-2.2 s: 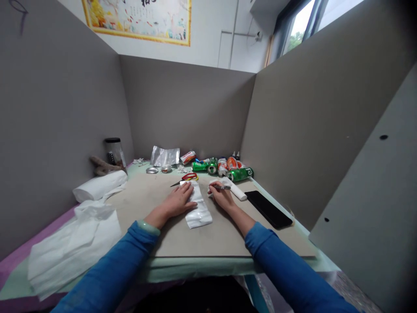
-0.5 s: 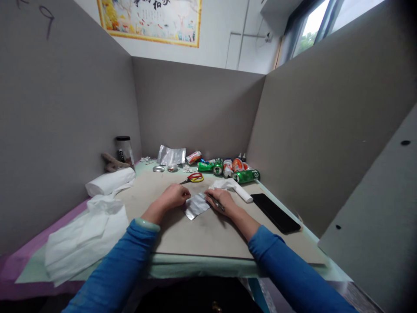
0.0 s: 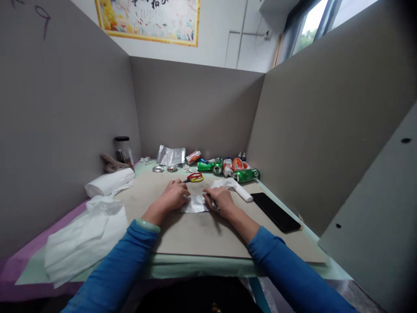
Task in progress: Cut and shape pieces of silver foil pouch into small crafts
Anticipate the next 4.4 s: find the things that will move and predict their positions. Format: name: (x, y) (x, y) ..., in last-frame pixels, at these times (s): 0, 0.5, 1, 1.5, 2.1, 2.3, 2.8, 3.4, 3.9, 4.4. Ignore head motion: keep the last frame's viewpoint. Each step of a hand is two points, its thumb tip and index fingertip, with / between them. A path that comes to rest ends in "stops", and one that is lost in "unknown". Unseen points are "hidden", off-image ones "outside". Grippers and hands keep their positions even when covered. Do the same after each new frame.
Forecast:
small rectangular silver foil sheet: (196, 203) (194, 207) (196, 213) (195, 214) (194, 214) (194, 213) (194, 214) (194, 214) (194, 214) hidden
dark marker pen: (213, 203) (208, 211) (222, 189) (220, 190) (219, 186) (216, 188) (216, 188) (219, 186) (216, 188) (215, 188)
left hand: (188, 199)/(189, 200) (191, 198)/(188, 201) (196, 206)/(199, 207) (196, 211)/(200, 206) stops
right hand: (205, 195)/(205, 193) (198, 209)/(198, 210) (207, 191)/(205, 194) (206, 194)/(206, 195) (207, 192)/(208, 197) (205, 194)/(206, 200) (205, 195)/(206, 201) (207, 193)/(208, 199) (204, 194)/(206, 201) (204, 195)/(204, 201)

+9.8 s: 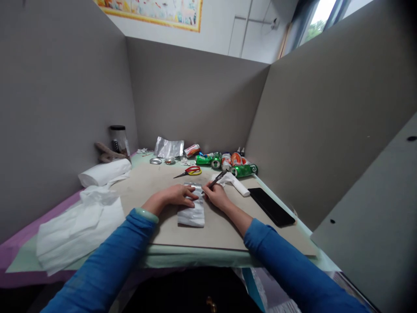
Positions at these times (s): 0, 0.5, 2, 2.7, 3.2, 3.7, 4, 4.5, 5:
small rectangular silver foil sheet: (192, 207) (192, 207) (192, 207) (192, 207) (192, 207) (192, 206) (194, 204) (195, 197) (191, 198)
dark marker pen: (216, 180) (215, 181) (214, 182) (215, 181) (215, 181) (214, 181) (219, 181) (207, 191) (206, 198)
left hand: (192, 206)/(198, 198) (193, 207)/(198, 198) (193, 207)/(199, 199) (193, 207)/(199, 198) (193, 207)/(199, 199) (193, 207)/(198, 199) (195, 204)/(197, 197) (191, 192)/(191, 192) (182, 193)/(185, 193)

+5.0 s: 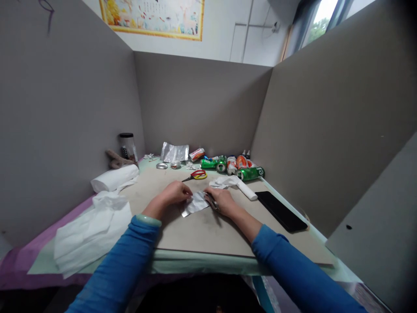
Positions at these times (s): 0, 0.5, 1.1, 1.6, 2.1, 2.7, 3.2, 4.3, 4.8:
dark marker pen: (212, 202) (219, 195) (218, 197) (219, 186) (221, 188) (218, 189) stops
left hand: (188, 198)/(191, 197) (196, 214)/(199, 198) (196, 213)/(200, 194) (206, 214)/(201, 196) (203, 212)/(205, 194) unknown

